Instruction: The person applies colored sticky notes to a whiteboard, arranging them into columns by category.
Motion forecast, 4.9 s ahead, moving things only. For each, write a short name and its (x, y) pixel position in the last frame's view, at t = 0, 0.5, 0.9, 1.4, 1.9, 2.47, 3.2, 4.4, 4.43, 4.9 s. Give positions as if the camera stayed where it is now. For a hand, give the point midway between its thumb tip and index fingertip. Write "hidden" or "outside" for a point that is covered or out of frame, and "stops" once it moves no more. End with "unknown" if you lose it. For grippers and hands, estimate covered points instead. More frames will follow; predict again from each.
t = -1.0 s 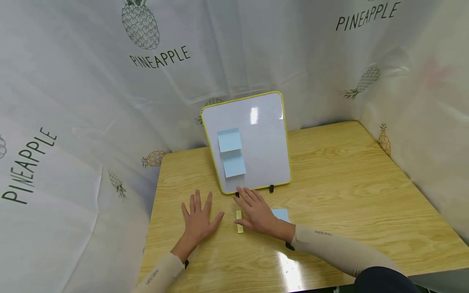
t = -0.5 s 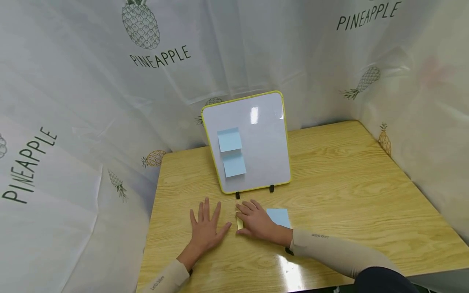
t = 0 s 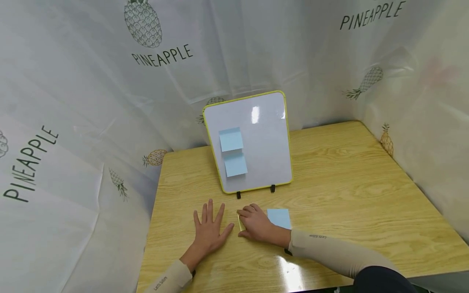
narrow yellow sticky note: (240, 222) (240, 222) (241, 225) (241, 223) (240, 218) (239, 206) (229, 193) (261, 137) stops
right hand: (241, 232) (241, 229) (239, 222) (238, 221) (239, 215) (237, 205) (231, 196) (266, 139) stops

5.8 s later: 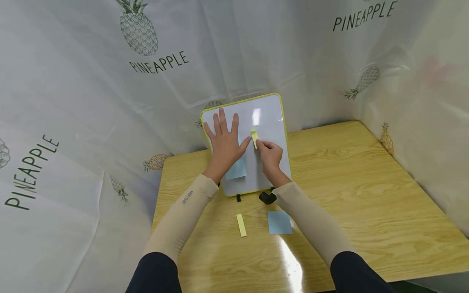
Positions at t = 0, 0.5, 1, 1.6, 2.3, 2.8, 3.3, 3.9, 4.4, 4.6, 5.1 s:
right hand: (258, 141) (259, 142) (259, 142) (259, 146) (262, 156) (261, 166) (250, 190) (237, 211) (234, 230) (235, 233) (241, 235)

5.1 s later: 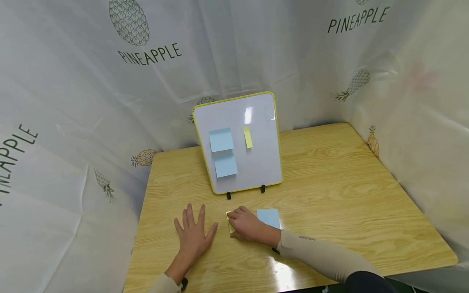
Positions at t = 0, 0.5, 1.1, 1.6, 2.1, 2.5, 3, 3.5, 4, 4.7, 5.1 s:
narrow yellow sticky note: (230, 223) (230, 223) (230, 223) (230, 223) (229, 224) (231, 223) (230, 221) (230, 212) (224, 198) (241, 176) (247, 169)
right hand: (230, 233) (232, 236) (232, 234) (231, 230) (229, 227) (228, 225) (229, 222) (228, 208) (225, 198) (247, 179) (254, 171)

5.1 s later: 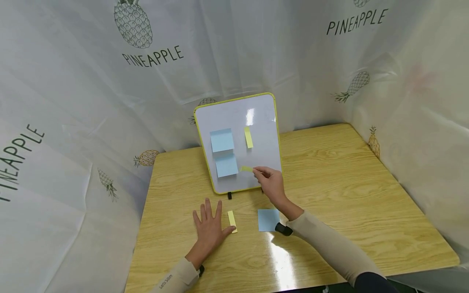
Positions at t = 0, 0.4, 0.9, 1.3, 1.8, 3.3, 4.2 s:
left hand: (228, 217) (230, 216) (228, 204) (227, 195) (230, 184) (250, 144) (249, 138)

